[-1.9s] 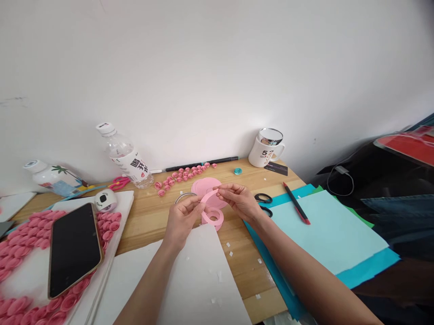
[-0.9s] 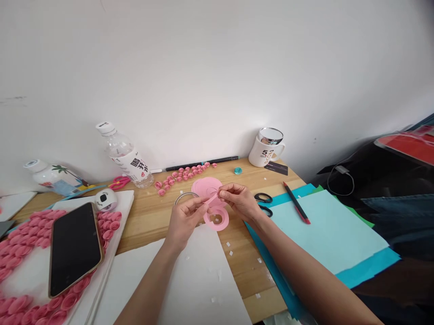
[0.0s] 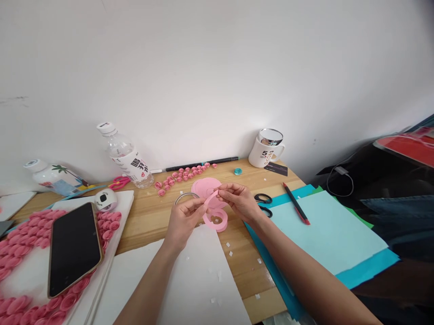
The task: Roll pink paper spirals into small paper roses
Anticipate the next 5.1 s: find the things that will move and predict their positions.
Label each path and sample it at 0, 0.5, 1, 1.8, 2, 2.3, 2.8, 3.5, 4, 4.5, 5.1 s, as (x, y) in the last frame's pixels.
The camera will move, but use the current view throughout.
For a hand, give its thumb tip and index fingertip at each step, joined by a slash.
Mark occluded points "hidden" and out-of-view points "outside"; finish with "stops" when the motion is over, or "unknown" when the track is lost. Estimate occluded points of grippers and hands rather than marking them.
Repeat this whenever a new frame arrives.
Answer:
pink paper spiral: (214, 213) (214, 213) (214, 214) (213, 212) (213, 212) (214, 212) (213, 213) (214, 212) (223, 203) (232, 204) (232, 203)
white foam sheet: (180, 284) (180, 284) (180, 284) (180, 284) (180, 284) (180, 284) (180, 284) (180, 284) (180, 284) (182, 302) (183, 315)
left hand: (209, 206)/(211, 202) (208, 205)/(210, 200) (210, 206)/(212, 202) (208, 205)/(210, 200) (209, 205)/(211, 202) (210, 205)/(211, 201) (210, 206)/(212, 202) (210, 206)/(211, 202) (204, 203)/(203, 217) (214, 228)/(204, 237) (237, 234)/(222, 243)
right hand: (221, 194)/(220, 190) (221, 193)/(218, 190) (221, 193)/(220, 191) (221, 193)/(217, 190) (220, 195)/(219, 191) (221, 193)/(219, 191) (220, 195)/(219, 192) (220, 196)/(219, 193) (231, 187)/(232, 185) (236, 188)/(236, 184) (238, 186)/(237, 183)

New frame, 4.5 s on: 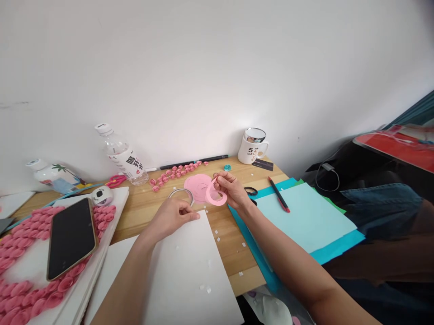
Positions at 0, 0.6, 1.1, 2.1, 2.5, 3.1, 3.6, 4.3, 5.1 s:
pink paper spiral: (216, 193) (216, 193) (217, 192) (203, 195) (202, 201) stops
white foam sheet: (170, 274) (170, 284) outside (176, 264) stops
left hand: (199, 214)/(190, 222) (219, 218)/(206, 226) (276, 301)/outside (198, 187)/(199, 190) (199, 191)/(200, 196) stops
right hand: (219, 179)/(220, 176) (220, 177)/(221, 175) (222, 178)/(222, 176) (206, 186)/(204, 183) (203, 190)/(204, 187) stops

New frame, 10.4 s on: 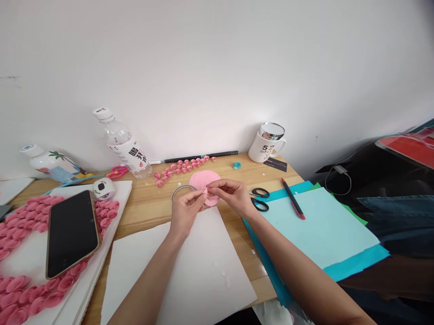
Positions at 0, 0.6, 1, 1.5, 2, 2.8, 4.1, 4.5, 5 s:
right hand: (213, 192)/(210, 189) (209, 198)/(212, 193) (208, 205)/(210, 196) (211, 194)/(210, 187) (211, 194)/(213, 190) (206, 200)/(206, 201) (210, 195)/(208, 196) stops

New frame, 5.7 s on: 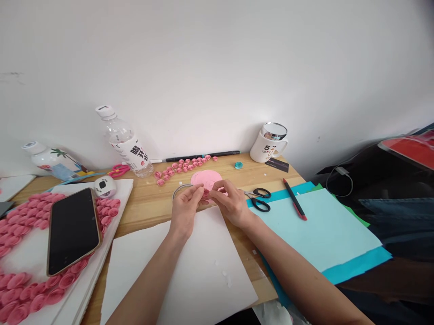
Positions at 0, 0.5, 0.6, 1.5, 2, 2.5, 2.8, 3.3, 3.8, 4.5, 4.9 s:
pink paper spiral: (206, 192) (205, 193) (201, 193) (175, 182) (171, 181) (170, 182) (170, 181) (171, 181) (175, 182) (192, 188) (195, 187)
black-handled scissors: (256, 198) (256, 198) (256, 198) (243, 192) (247, 184) (229, 170) (205, 197) (199, 196) (215, 184) (247, 203) (248, 204)
thin roll of white tape: (184, 193) (184, 193) (184, 193) (180, 191) (177, 190) (176, 190) (176, 189) (177, 190) (179, 192) (183, 198) (178, 196)
left hand: (205, 188)/(206, 186) (206, 192)/(204, 188) (200, 189)/(198, 185) (176, 181)/(175, 176) (172, 181)/(170, 176) (172, 182)/(170, 177) (171, 182)/(169, 177) (171, 181)/(170, 178) (174, 183)/(176, 178) (193, 189)/(194, 187) (195, 188)/(195, 185)
right hand: (213, 196)/(208, 197) (213, 194)/(209, 196) (210, 195)/(206, 195) (250, 194)/(239, 189) (253, 191)/(246, 175) (238, 169)/(232, 161) (203, 208)/(200, 194) (193, 208)/(195, 201) (212, 188)/(216, 189) (239, 188)/(237, 193) (233, 191)/(237, 197)

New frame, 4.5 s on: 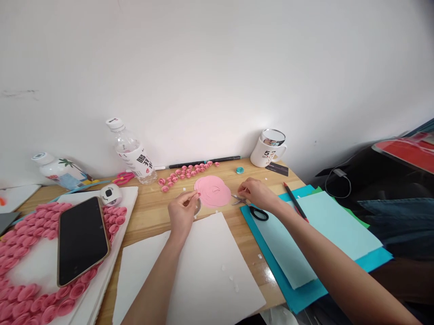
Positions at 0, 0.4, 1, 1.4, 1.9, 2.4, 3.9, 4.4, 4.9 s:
black-handled scissors: (252, 208) (252, 208) (252, 208) (252, 208) (252, 208) (250, 207) (198, 211) (204, 211) (202, 213)
right hand: (243, 193)/(241, 197) (237, 196)/(241, 202) (238, 191)/(246, 196) (241, 192)/(239, 194) (239, 197)/(236, 199) (238, 202)/(241, 204) (198, 204)/(201, 200) (197, 198)/(199, 197) (200, 192)/(200, 197)

